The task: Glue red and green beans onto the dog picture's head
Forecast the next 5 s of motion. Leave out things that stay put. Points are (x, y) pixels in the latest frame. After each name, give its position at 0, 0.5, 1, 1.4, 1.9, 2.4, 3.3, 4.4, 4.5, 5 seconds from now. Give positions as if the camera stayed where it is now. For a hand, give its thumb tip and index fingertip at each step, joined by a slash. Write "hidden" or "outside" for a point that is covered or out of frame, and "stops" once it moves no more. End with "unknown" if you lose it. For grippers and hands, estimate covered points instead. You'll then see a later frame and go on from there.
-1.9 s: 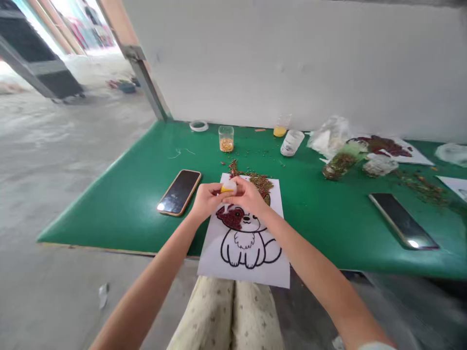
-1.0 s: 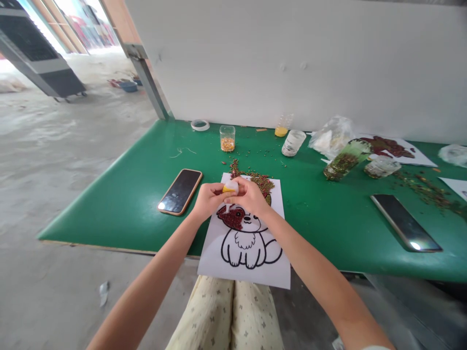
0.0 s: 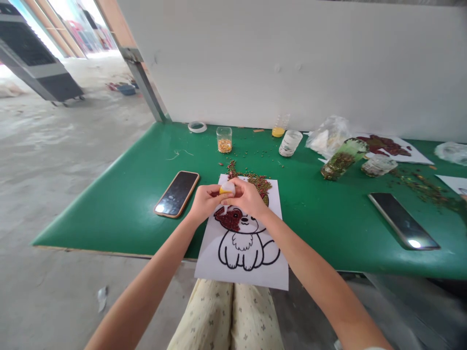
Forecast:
small white glue bottle with yellow label: (227, 189) (226, 188) (227, 188) (228, 188) (229, 189) (231, 188) (234, 188) (235, 189) (235, 188) (231, 179)
left hand: (234, 195)/(230, 197) (235, 194)/(231, 195) (236, 194)/(232, 194) (235, 194)/(232, 196) (235, 193)/(231, 198) (237, 193)/(232, 198) (240, 192)/(234, 198) (242, 192)/(237, 198) (242, 193)/(237, 199) (235, 184)/(234, 186)
right hand: (219, 205)/(225, 191) (219, 204)/(225, 191) (221, 203)/(227, 191) (221, 202)/(227, 192) (223, 203)/(228, 192) (226, 201)/(230, 191) (230, 201)/(234, 191) (231, 201)/(237, 193) (231, 201)/(236, 193) (238, 186)/(239, 176)

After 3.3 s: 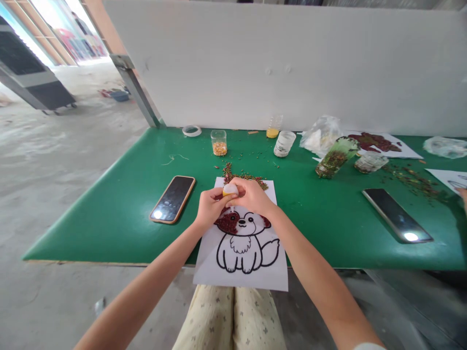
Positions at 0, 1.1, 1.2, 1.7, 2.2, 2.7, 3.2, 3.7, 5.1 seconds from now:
small white glue bottle with yellow label: (230, 192) (231, 192) (231, 191) (226, 182) (234, 176) (237, 177) (236, 178) (241, 177) (279, 166)
left hand: (237, 195)/(231, 202) (238, 195)/(234, 201) (238, 196)/(233, 202) (231, 188)/(230, 190) (227, 183)/(242, 174) (229, 177)/(222, 156) (229, 172)/(237, 171) (226, 173)/(230, 176) (215, 169)/(211, 164)
right hand: (226, 204)/(230, 195) (227, 205)/(233, 196) (227, 205)/(233, 196) (233, 189)/(234, 179) (230, 184)/(227, 186) (232, 184)/(228, 181) (234, 188)/(230, 187) (238, 185)/(239, 189) (272, 172)/(277, 172)

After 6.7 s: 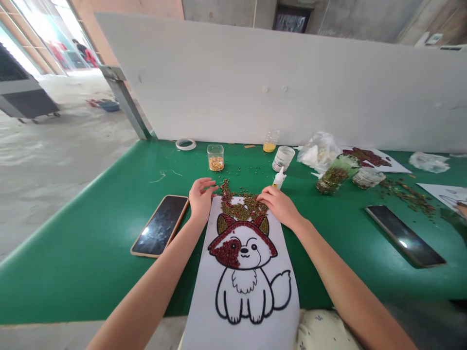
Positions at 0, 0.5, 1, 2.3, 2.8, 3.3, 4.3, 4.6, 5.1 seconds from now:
right hand: (262, 199)/(256, 202) (261, 200)/(257, 203) (260, 201)/(258, 204) (239, 215)/(240, 218) (223, 239)/(223, 245) (226, 236)/(223, 244) (229, 240)/(221, 245) stops

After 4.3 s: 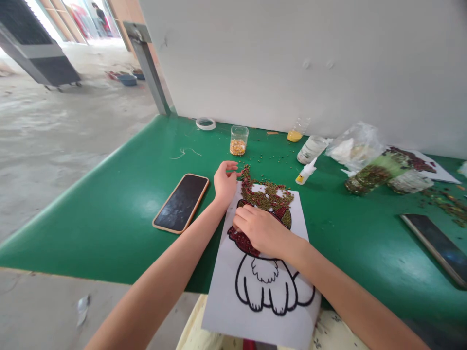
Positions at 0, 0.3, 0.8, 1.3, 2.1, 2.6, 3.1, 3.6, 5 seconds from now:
right hand: (250, 226)/(241, 230) (251, 228)/(241, 231) (250, 225)/(242, 231) (297, 180)/(293, 184) (284, 188)/(274, 191) (289, 186)/(281, 186) (280, 194)/(280, 199) (280, 198)/(281, 201) (245, 223)/(245, 230)

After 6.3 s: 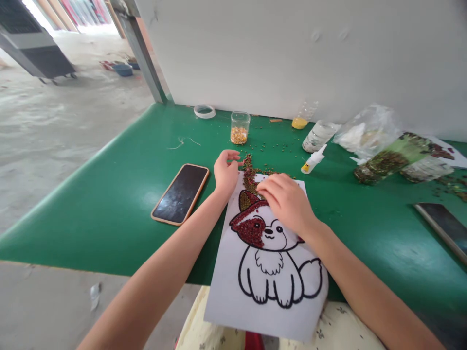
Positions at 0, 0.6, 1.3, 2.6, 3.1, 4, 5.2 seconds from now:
left hand: (234, 165)/(239, 156) (240, 163)/(239, 155) (237, 161)/(238, 153) (241, 163)/(230, 144) (243, 163)/(232, 146) (241, 164)/(233, 147) (279, 182)/(275, 179)
right hand: (262, 189)/(258, 194) (297, 175)/(290, 176) (307, 172)/(297, 173) (290, 190)/(293, 192) (289, 188)/(290, 190) (251, 208)/(251, 212) (279, 171)/(280, 176)

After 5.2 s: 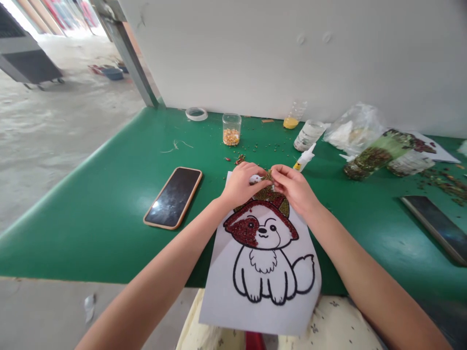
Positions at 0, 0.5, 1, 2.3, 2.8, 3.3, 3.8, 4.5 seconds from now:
left hand: (271, 181)/(267, 179) (234, 165)/(232, 147) (230, 165)/(226, 147) (231, 166)/(223, 146) (231, 165)/(222, 146) (232, 164)/(232, 152) (268, 179)/(264, 170) (255, 166)/(253, 168)
right hand: (270, 171)/(272, 176) (300, 161)/(300, 165) (354, 171)/(358, 174) (353, 168)/(360, 168) (348, 168)/(353, 168) (330, 170)/(336, 171) (268, 170)/(270, 173) (257, 164)/(259, 167)

